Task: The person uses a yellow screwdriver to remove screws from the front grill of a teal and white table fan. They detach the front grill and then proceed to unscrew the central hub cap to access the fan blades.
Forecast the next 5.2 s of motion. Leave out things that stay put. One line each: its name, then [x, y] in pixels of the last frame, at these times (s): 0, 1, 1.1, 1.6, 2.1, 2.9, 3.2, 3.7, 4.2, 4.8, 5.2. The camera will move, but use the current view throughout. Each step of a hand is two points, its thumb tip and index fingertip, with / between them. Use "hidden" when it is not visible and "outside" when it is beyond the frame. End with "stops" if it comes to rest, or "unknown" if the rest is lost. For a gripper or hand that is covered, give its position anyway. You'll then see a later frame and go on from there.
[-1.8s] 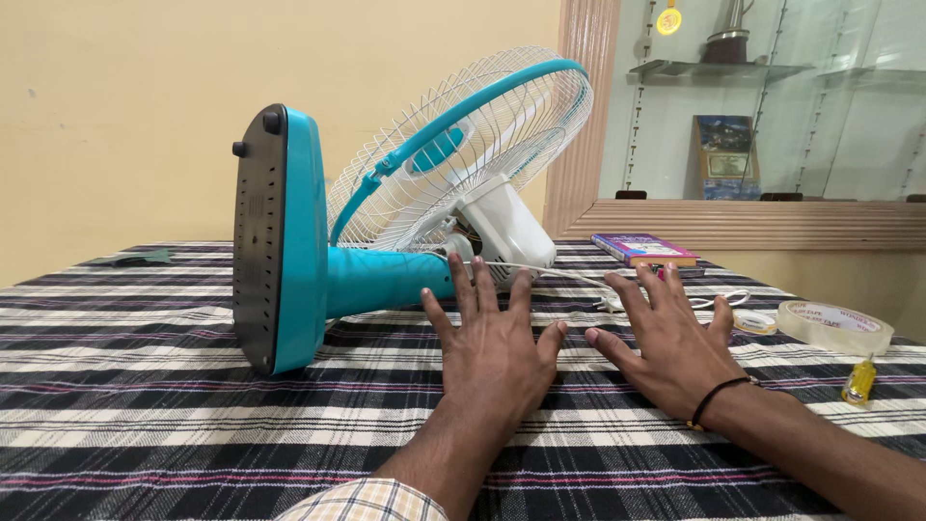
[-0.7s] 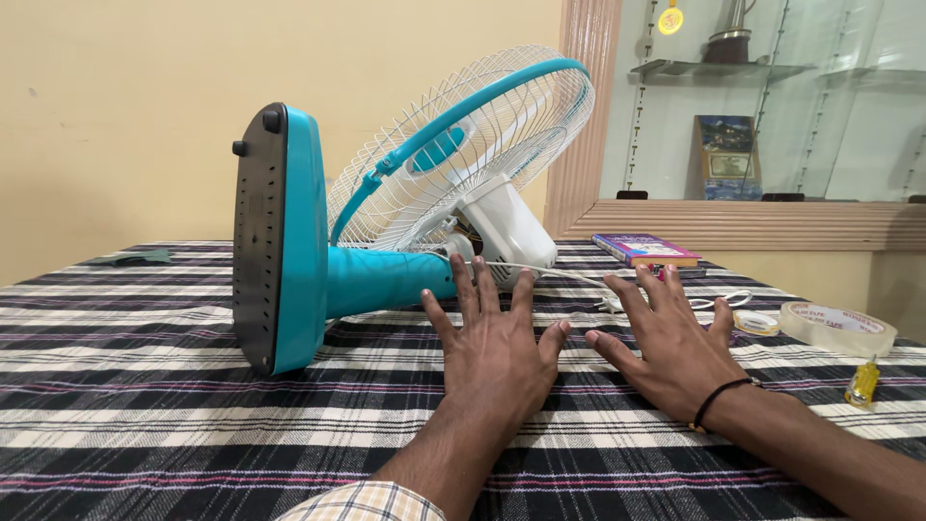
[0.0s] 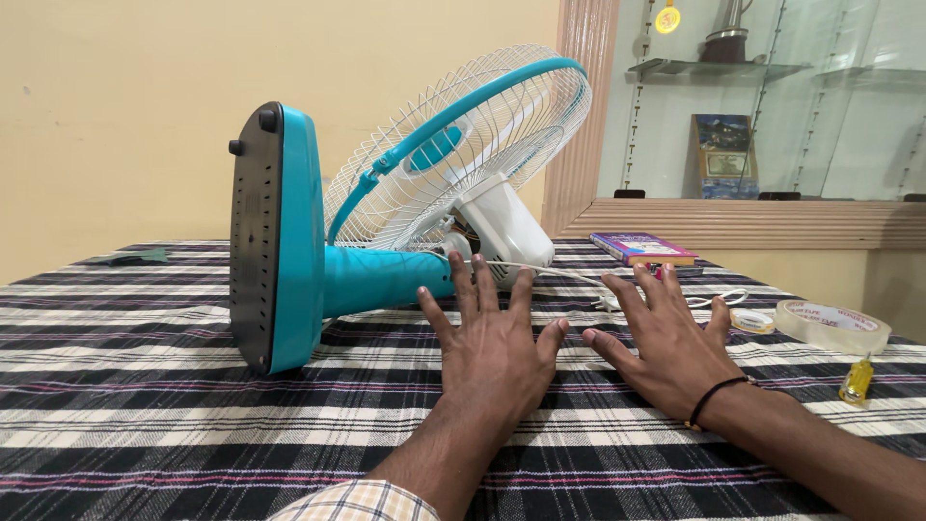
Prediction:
yellow screwdriver: [859, 378] [859, 378] [859, 378] [859, 378] [859, 378] [859, 378] [821, 354] [758, 293] [650, 299] [700, 297] [725, 301]
left hand: [561, 322]/[524, 268] [575, 316]/[537, 237] [577, 312]/[541, 235] [582, 303]/[552, 246] [632, 317]/[624, 249] [832, 352]/[790, 307] [799, 369]/[762, 353] [735, 320]/[715, 323] [636, 336]/[616, 339] [558, 295]/[551, 299] [529, 294]/[524, 297]
right hand: [589, 337]/[608, 280] [595, 324]/[616, 261] [596, 327]/[617, 265] [635, 305]/[664, 248] [788, 311]/[827, 294] [848, 321]/[887, 302] [848, 323]/[877, 311] [767, 318]/[766, 348] [630, 313]/[630, 332] [701, 314]/[688, 322] [698, 324]/[715, 316]

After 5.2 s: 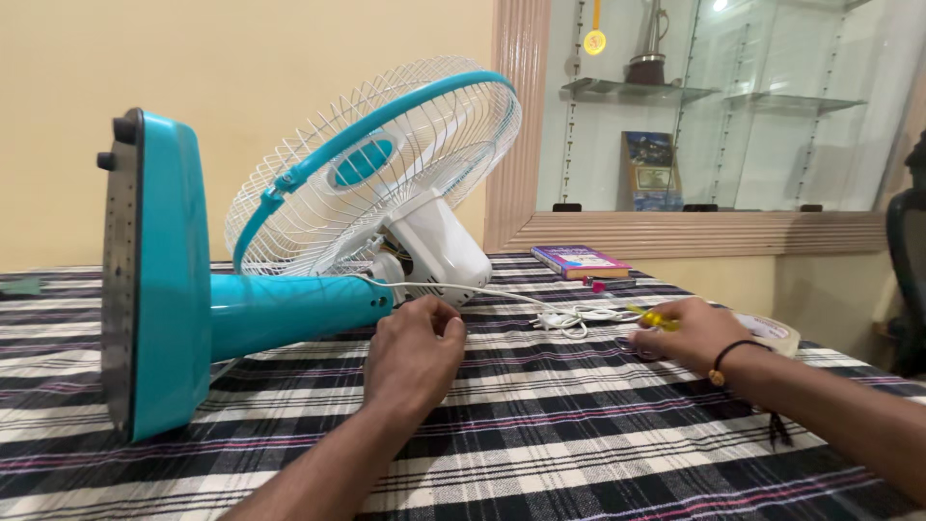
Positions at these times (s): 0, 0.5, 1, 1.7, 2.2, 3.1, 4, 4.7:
teal and white table fan: [343, 236] [343, 236] [343, 236] [342, 236] [343, 224] [352, 236] [424, 243] [415, 255]
yellow screwdriver: [654, 318] [677, 350] [693, 333] [597, 271] [542, 177] [548, 257] [654, 183] [658, 267]
teal grill rim band: [370, 122] [370, 122] [370, 122] [370, 122] [370, 122] [397, 117] [521, 226] [502, 283]
left hand: [454, 326]/[451, 328] [457, 328]/[450, 329] [464, 332]/[460, 326] [368, 313]/[359, 276] [376, 295]/[362, 258] [362, 228]/[299, 119] [435, 277]/[425, 162] [420, 331]/[410, 198]
right hand: [631, 342]/[648, 332] [656, 372]/[663, 350] [673, 347]/[683, 330] [574, 285]/[570, 315] [503, 201]/[507, 206] [524, 273]/[514, 288] [628, 107]/[623, 177] [633, 201]/[640, 240]

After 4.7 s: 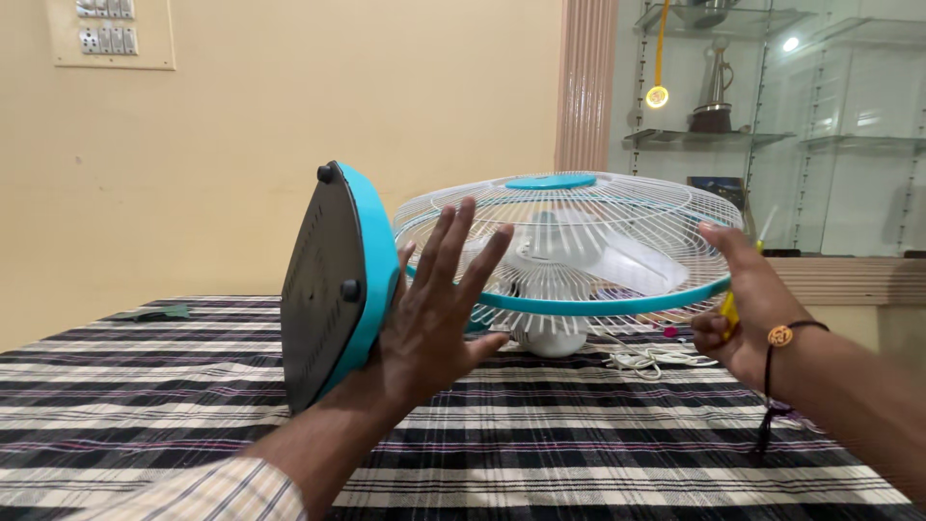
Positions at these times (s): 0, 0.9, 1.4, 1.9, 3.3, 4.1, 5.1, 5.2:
teal and white table fan: [499, 282] [504, 270] [509, 271] [516, 267] [515, 277] [518, 270] [534, 273] [532, 273]
yellow screwdriver: [732, 297] [753, 292] [778, 313] [789, 350] [765, 366] [758, 370] [754, 390] [756, 392]
teal grill rim band: [579, 308] [574, 298] [594, 275] [603, 299] [586, 382] [595, 380] [581, 374] [577, 378]
left hand: [506, 348]/[505, 235] [437, 323]/[385, 242] [419, 316]/[417, 215] [415, 289]/[411, 261] [421, 259]/[428, 258] [537, 275]/[448, 303] [504, 255]/[444, 268] [507, 261]/[433, 279]
right hand: [706, 234]/[715, 271] [732, 227]/[726, 269] [768, 246]/[742, 283] [787, 278]/[756, 314] [772, 297]/[732, 331] [772, 297]/[724, 329] [745, 320]/[730, 367] [744, 323]/[737, 370]

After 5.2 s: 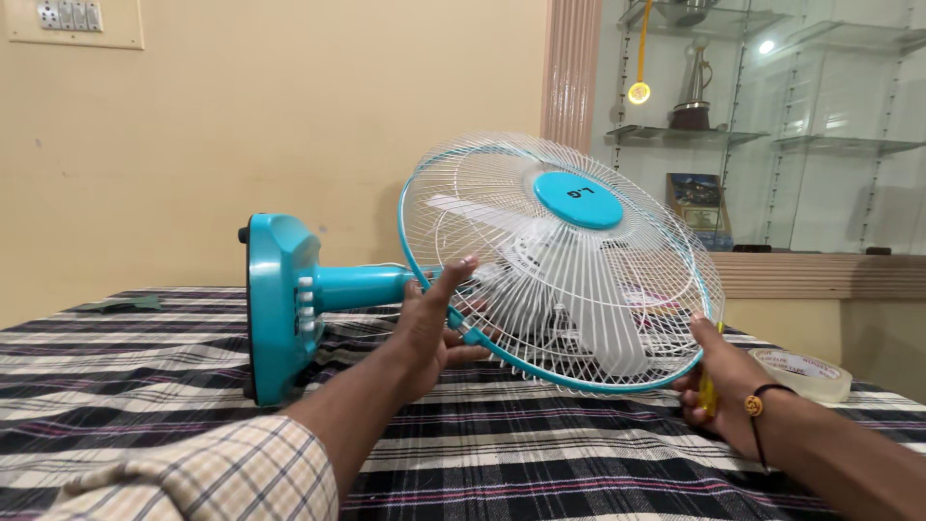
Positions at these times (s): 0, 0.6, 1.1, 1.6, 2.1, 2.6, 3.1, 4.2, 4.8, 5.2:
yellow screwdriver: [708, 385] [745, 305] [615, 313] [535, 394] [521, 398] [518, 395] [510, 391] [486, 375] [496, 365] [492, 384]
teal grill rim band: [543, 373] [540, 385] [532, 383] [510, 375] [516, 374] [514, 372] [499, 360] [502, 353] [492, 342] [496, 350]
left hand: [473, 263]/[405, 279] [484, 283]/[415, 297] [477, 281]/[417, 296] [447, 314]/[451, 341] [461, 332]/[452, 340] [461, 333]/[452, 336] [450, 320]/[442, 324] [442, 292]/[434, 297] [442, 292]/[434, 299] [444, 296]/[434, 305]
right hand: [698, 320]/[691, 365] [708, 289]/[743, 318] [583, 321]/[592, 313] [546, 414]/[538, 421] [540, 418]/[529, 426] [536, 410]/[512, 405] [516, 398]/[503, 386] [493, 383]/[476, 409] [476, 378]/[500, 375] [482, 380]/[479, 392]

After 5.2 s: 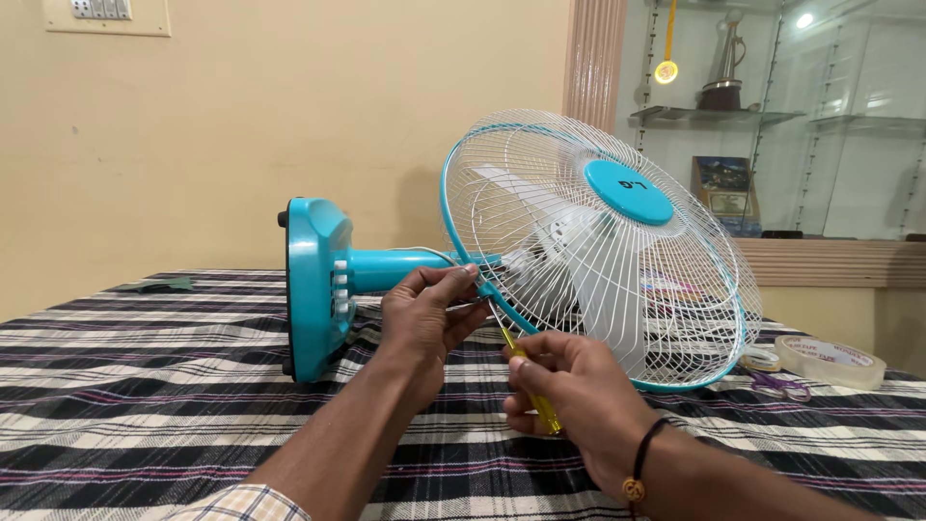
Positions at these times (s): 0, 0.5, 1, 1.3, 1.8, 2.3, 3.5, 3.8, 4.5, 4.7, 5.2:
yellow screwdriver: [519, 359] [519, 334] [520, 338] [523, 337] [524, 343] [525, 341] [523, 330] [530, 341] [529, 342] [532, 343] [539, 347]
right hand: [510, 355]/[506, 366] [523, 350]/[524, 345] [512, 351]/[521, 344] [503, 346]/[521, 323] [538, 328]/[518, 362] [508, 352]/[528, 344] [529, 342]/[531, 332] [523, 358]/[531, 327] [517, 356]/[522, 328] [518, 358]/[527, 333] [525, 358]/[533, 336]

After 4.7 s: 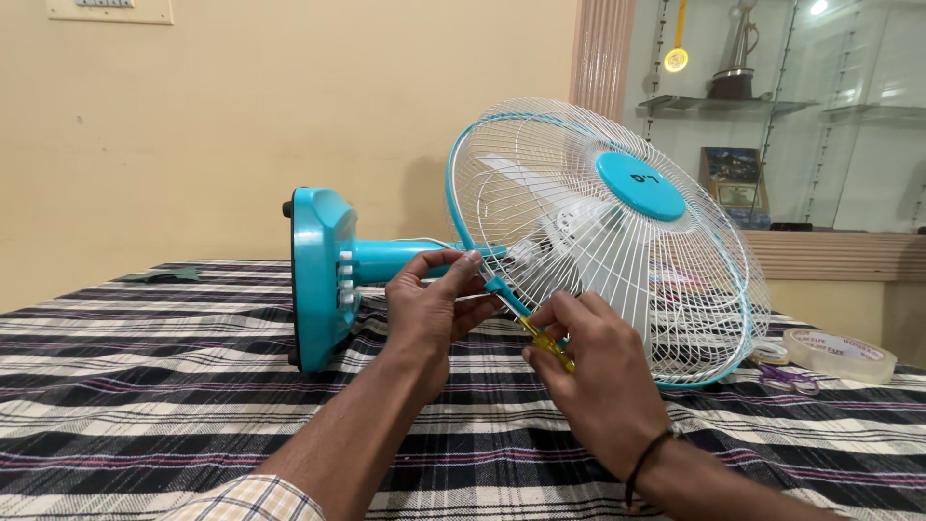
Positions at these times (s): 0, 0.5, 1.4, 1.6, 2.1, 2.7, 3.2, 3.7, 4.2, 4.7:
yellow screwdriver: [541, 339] [549, 343] [569, 410] [592, 416] stops
teal grill rim band: [522, 308] [525, 312] [546, 332] [545, 332] [550, 339] [550, 338] [567, 330] [566, 328] [565, 322] [565, 316]
left hand: [475, 257]/[467, 261] [495, 265]/[467, 257] [503, 279]/[465, 254] [505, 280]/[464, 252] [503, 281]/[460, 250] [439, 262]/[421, 249] [450, 263]/[449, 272] [483, 282]/[482, 289] [479, 276]/[489, 294] [491, 269]/[500, 283]
right hand: [525, 353]/[535, 328] [533, 353]/[541, 332] [571, 421]/[564, 405] [572, 409]/[568, 393] [541, 364]/[558, 248] [554, 361]/[562, 250] [556, 346]/[569, 244] [549, 346]/[573, 280] [557, 336]/[569, 320] [562, 328]/[571, 319]

